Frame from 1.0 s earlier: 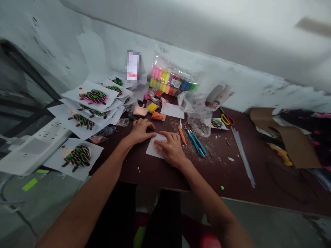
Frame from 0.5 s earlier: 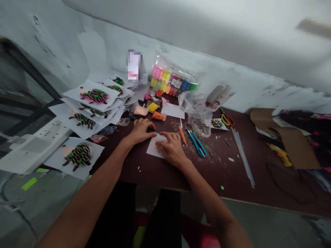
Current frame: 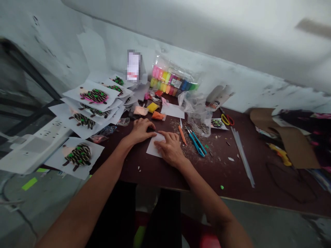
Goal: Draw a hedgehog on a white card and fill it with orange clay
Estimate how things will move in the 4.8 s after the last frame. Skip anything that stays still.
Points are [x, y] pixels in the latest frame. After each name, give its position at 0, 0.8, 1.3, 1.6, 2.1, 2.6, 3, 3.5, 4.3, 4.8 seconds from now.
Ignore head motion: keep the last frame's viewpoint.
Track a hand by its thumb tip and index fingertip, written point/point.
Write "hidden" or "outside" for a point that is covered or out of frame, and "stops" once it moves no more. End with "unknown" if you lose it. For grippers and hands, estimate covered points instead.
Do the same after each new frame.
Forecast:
left hand: [155, 133]/[154, 130] [155, 133]/[154, 130] [156, 133]/[154, 130] [156, 133]/[154, 131] [154, 140]/[154, 130] [153, 144]/[154, 131] stops
right hand: [158, 146]/[153, 144] [163, 145]/[157, 142] [159, 148]/[154, 144] [165, 145]/[158, 141] [159, 148]/[154, 143] [160, 148]/[155, 142] [162, 148]/[158, 143] [162, 149]/[158, 143] [163, 149]/[159, 143] [166, 147]/[163, 144]

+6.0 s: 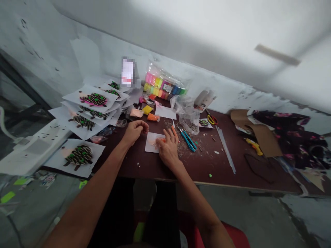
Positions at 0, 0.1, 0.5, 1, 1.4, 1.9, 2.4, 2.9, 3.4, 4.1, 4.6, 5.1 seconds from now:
left hand: [144, 127]/[148, 127] [145, 128]/[149, 129] [151, 140]/[155, 141] [156, 145]/[154, 138] [156, 144]/[155, 138] [156, 145]/[155, 138] [156, 144]/[155, 138] [156, 146]/[154, 138] [156, 145]/[155, 138] [155, 146]/[155, 138] [153, 146]/[154, 136] [152, 147]/[152, 137]

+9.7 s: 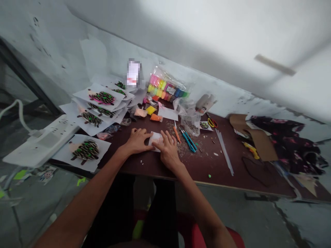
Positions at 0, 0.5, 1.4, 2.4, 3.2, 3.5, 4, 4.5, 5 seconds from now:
right hand: [160, 148]/[153, 142] [160, 147]/[152, 140] [160, 147]/[151, 142] [168, 150]/[165, 145] [165, 152]/[162, 150] [165, 153]/[162, 150] [164, 153]/[161, 150] [163, 154]/[160, 150] [158, 149]/[152, 142]

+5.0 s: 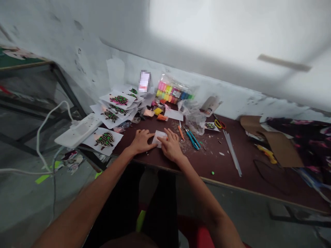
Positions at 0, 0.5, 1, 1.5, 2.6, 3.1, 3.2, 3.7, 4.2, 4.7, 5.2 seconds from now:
left hand: [157, 144]/[155, 136] [156, 143]/[156, 136] [156, 143]/[156, 135] [156, 143]/[156, 136] [154, 142]/[156, 135] [154, 142]/[156, 136] [155, 143]/[156, 136] [154, 143]/[157, 134] [154, 123]/[155, 121] [165, 118]/[164, 118] [155, 115]/[158, 113]
right hand: [162, 144]/[157, 138] [159, 144]/[155, 138] [160, 143]/[156, 137] [159, 144]/[155, 137] [164, 149]/[159, 142] [165, 147]/[161, 140] [165, 146]/[161, 140] [169, 142]/[165, 136] [178, 127]/[174, 122] [166, 122]/[163, 119] [164, 118]/[165, 122]

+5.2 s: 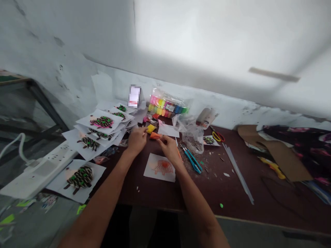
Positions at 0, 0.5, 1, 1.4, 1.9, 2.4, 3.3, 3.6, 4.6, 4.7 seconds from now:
peach clay packet: [136, 132] [153, 134] [155, 138] [159, 141] [158, 141] stops
left hand: [147, 134]/[150, 131] [153, 136]/[155, 129] [154, 141]/[160, 134] [157, 139]/[161, 135] [158, 137]/[160, 136] [159, 140]/[158, 138] [158, 140]/[154, 140] [159, 141]/[155, 141] [161, 137]/[160, 139] [161, 138]/[159, 141]
right hand: [157, 139]/[158, 143] [164, 136]/[163, 141] [162, 140]/[160, 144] [162, 141]/[162, 143] [164, 141]/[165, 142] [162, 143]/[161, 142] unknown

